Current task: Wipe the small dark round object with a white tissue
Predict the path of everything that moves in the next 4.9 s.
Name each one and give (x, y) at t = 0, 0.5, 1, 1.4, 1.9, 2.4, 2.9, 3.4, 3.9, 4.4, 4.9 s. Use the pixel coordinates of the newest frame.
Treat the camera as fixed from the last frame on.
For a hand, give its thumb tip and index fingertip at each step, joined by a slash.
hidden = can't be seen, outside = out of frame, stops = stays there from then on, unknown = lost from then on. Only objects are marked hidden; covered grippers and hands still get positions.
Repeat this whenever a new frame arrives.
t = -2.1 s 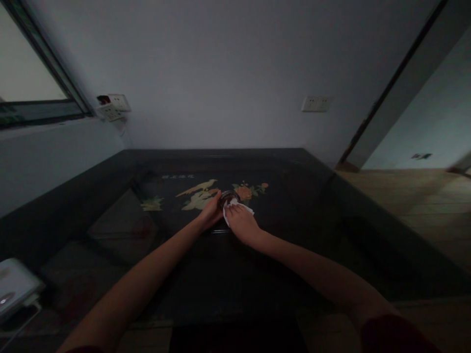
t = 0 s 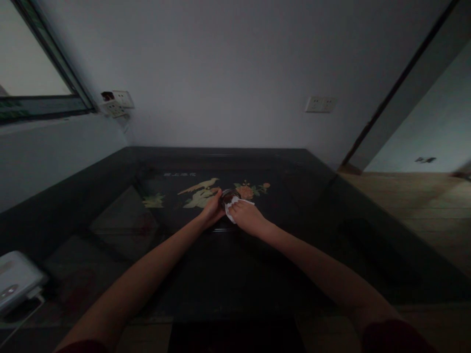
right hand: (232, 215)/(228, 211) (229, 213)/(222, 211) (233, 215)/(226, 210) (232, 213)/(224, 209) (231, 216)/(223, 211) (230, 210)/(222, 209) (229, 215)/(222, 210) (225, 211)/(220, 210) (222, 214)/(223, 215) (226, 214)/(223, 213) (227, 214)/(224, 213)

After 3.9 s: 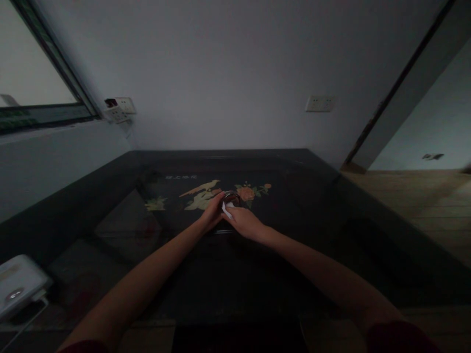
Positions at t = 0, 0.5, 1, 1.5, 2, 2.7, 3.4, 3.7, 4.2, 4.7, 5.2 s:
white tissue: (227, 209) (229, 210) (230, 209) (232, 210) (230, 209) (231, 209) (233, 208) (235, 205) (239, 199) (232, 205) (234, 208)
left hand: (225, 193)/(233, 195) (226, 193)/(233, 194) (227, 193)/(233, 194) (227, 193)/(234, 194) (227, 193)/(233, 194) (227, 193)/(235, 194) (227, 192)/(234, 194) (226, 196)/(233, 196) (233, 206)/(234, 196) (224, 192)/(237, 194) (225, 193)/(237, 194)
right hand: (222, 215)/(224, 216) (227, 215)/(224, 214) (228, 216)/(225, 215) (234, 217)/(226, 214) (231, 214)/(224, 213) (234, 216)/(226, 212) (235, 215)/(228, 210) (238, 212)/(231, 208) (238, 205)/(233, 199) (233, 213)/(227, 207) (235, 213)/(229, 207)

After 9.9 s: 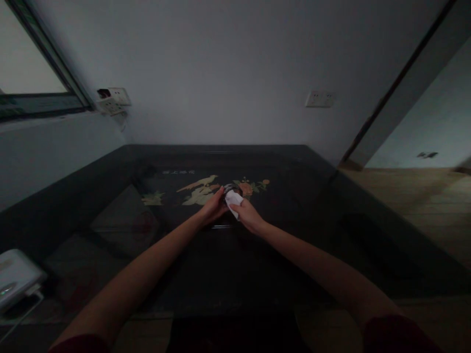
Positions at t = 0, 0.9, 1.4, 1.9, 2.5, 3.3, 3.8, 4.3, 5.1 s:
right hand: (229, 205)/(221, 199) (233, 208)/(223, 202) (235, 209)/(227, 207) stops

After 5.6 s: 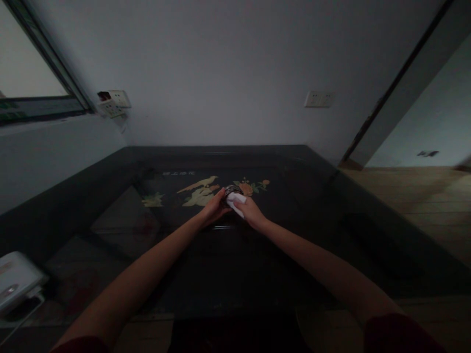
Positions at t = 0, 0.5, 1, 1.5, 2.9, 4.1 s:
right hand: (233, 204)/(226, 199) (234, 209)/(227, 209) (236, 207)/(225, 201) (237, 203)/(228, 200) (232, 208)/(227, 206) (235, 207)/(229, 205)

